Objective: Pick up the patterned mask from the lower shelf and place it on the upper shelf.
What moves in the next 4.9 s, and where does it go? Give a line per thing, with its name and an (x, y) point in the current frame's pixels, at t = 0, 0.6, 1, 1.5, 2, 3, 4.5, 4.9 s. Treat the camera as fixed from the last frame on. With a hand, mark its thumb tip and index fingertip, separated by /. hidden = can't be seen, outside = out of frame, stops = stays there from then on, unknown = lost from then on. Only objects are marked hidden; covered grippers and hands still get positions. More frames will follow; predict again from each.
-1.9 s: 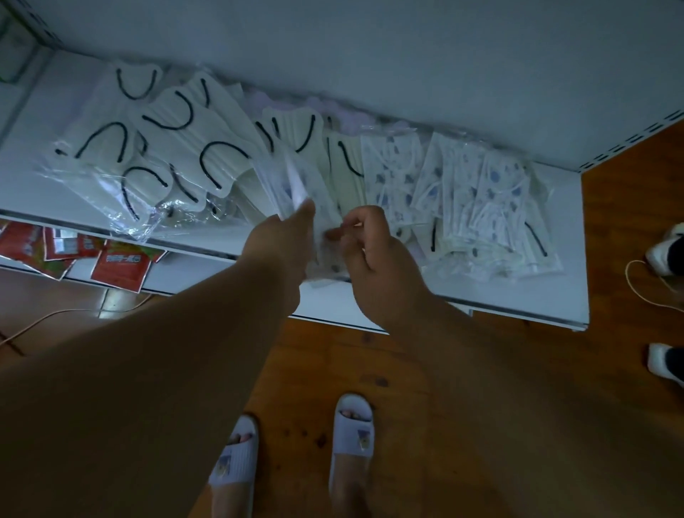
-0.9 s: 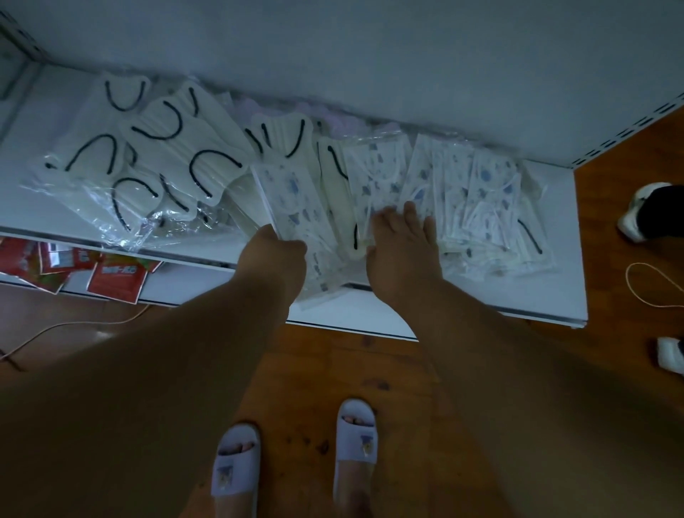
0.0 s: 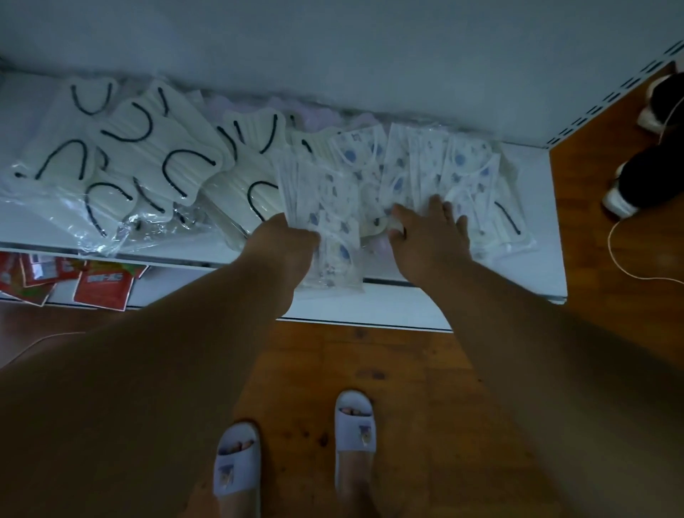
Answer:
stack of patterned masks: (326, 222) (334, 226) (336, 212) (310, 213) (291, 210) (291, 218) hidden hidden
left hand: (315, 233)/(314, 224) (327, 230)/(321, 221) (343, 220)/(328, 216) (314, 214)/(304, 220) (289, 220)/(281, 220) (292, 229)/(282, 229) unknown
right hand: (395, 228)/(399, 206) (418, 225)/(424, 202) (369, 237)/(357, 225) (409, 193)/(403, 183) (347, 222)/(380, 175) (398, 188)/(398, 173) unknown

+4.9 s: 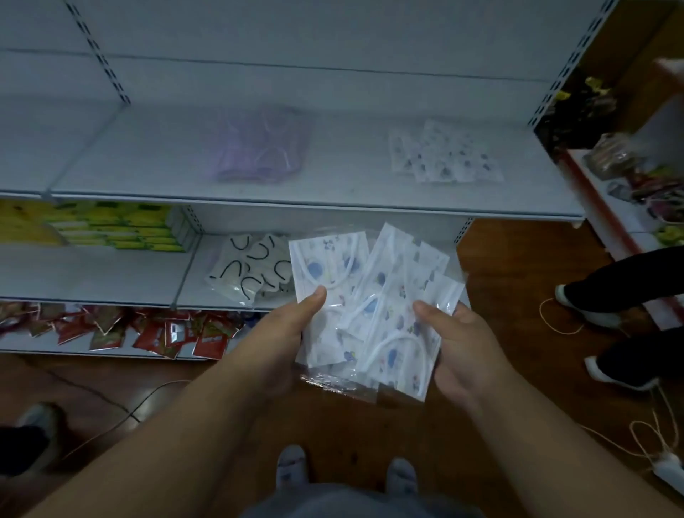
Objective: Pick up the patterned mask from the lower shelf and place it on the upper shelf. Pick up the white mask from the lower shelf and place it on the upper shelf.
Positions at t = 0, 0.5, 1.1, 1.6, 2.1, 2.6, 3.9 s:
stack of patterned masks: (369, 312) (491, 302) (429, 220) (481, 133) (462, 145) (469, 129) hidden
left hand: (331, 293)/(346, 304) (451, 278)/(457, 288) (407, 207)/(396, 196) (464, 112)/(458, 121) (441, 141)/(415, 128) (453, 143)/(453, 130) (212, 318)/(216, 305)
right hand: (410, 307)/(406, 291) (523, 286)/(515, 283) (465, 216)/(458, 207) (504, 136)/(504, 131) (486, 133)/(493, 134) (490, 113)/(500, 120) (244, 294)/(247, 291)

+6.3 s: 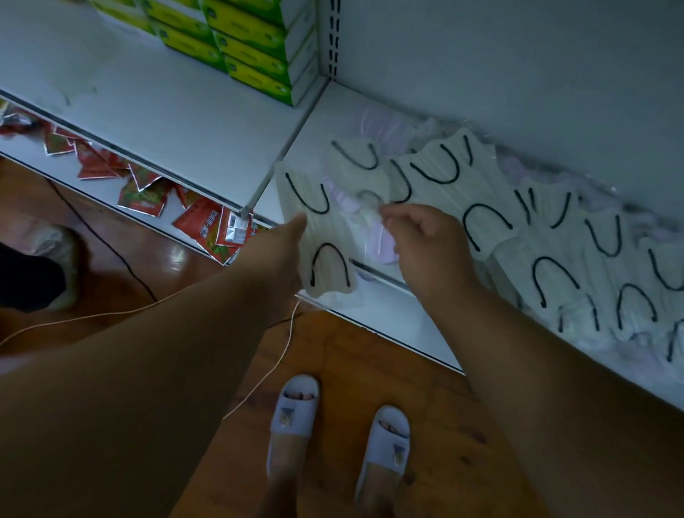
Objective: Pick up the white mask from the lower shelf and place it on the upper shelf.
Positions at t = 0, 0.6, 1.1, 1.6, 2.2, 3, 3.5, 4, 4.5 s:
stack of white masks with black loops: (317, 233) (358, 237) (351, 242) (362, 233) (385, 241) (433, 257) (456, 265) (458, 264) (484, 269)
left hand: (307, 222)/(312, 229) (352, 242)/(345, 231) (344, 236)/(335, 235) (352, 228)/(348, 229) (372, 243)/(363, 241) (430, 260)/(417, 258) (458, 267)/(446, 263) (463, 274)/(445, 260) (512, 271)/(478, 274)
right hand: (395, 222)/(374, 211) (463, 232)/(460, 207) (402, 232)/(410, 201) (412, 235)/(413, 234) (441, 240)/(431, 224) (490, 271)/(486, 257) (543, 262)/(535, 268) (530, 276)/(555, 254) (518, 314)/(497, 307)

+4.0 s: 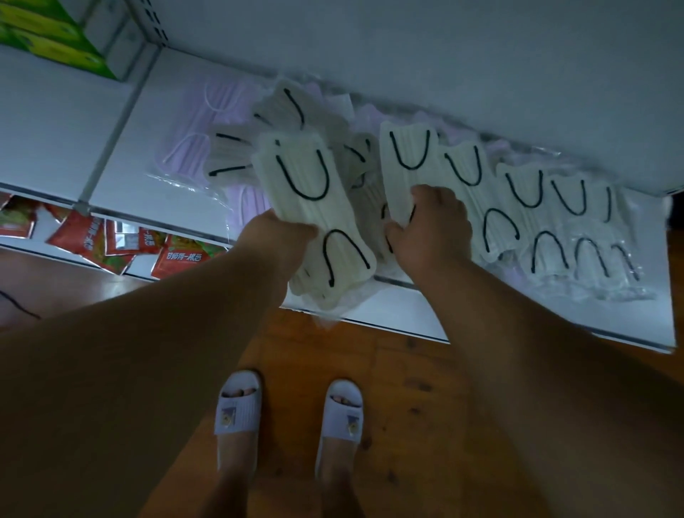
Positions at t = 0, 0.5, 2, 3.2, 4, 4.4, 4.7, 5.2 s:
stack of white masks with black loops: (317, 219) (334, 217) (346, 227) hidden hidden hidden hidden hidden
left hand: (321, 227)/(306, 218) (357, 213)/(340, 225) (359, 225)/(349, 226) unknown
right hand: (394, 217)/(416, 192) (367, 255)/(354, 253) (385, 225)/(376, 211) unknown

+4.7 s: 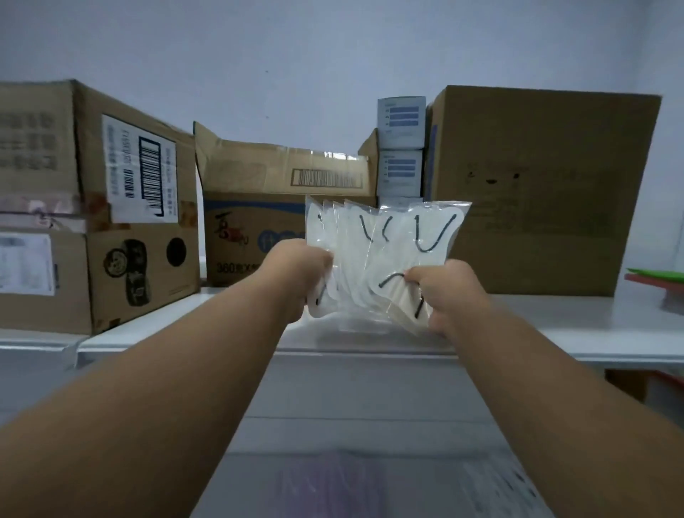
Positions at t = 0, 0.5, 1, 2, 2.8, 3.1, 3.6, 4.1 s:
stack of white masks with black loops: (376, 265) (355, 300) (353, 307) hidden hidden hidden hidden hidden
left hand: (330, 257)/(330, 256) (313, 302)/(309, 295) (319, 282)/(325, 274) outside outside outside outside outside
right hand: (395, 272)/(414, 278) (381, 297)/(394, 287) (367, 272)/(382, 269) outside outside outside outside outside

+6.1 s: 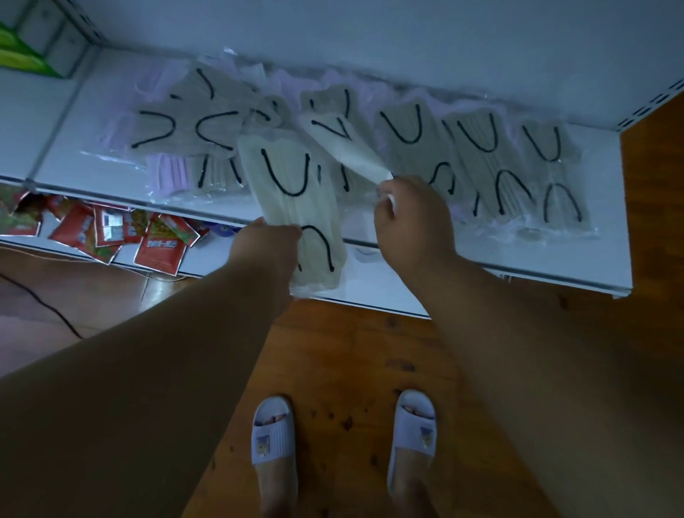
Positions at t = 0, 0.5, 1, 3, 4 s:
stack of white masks with black loops: hidden (324, 260) (421, 489) hidden hidden
right hand: (389, 195)/(385, 189) (355, 274)/(364, 267) outside unknown

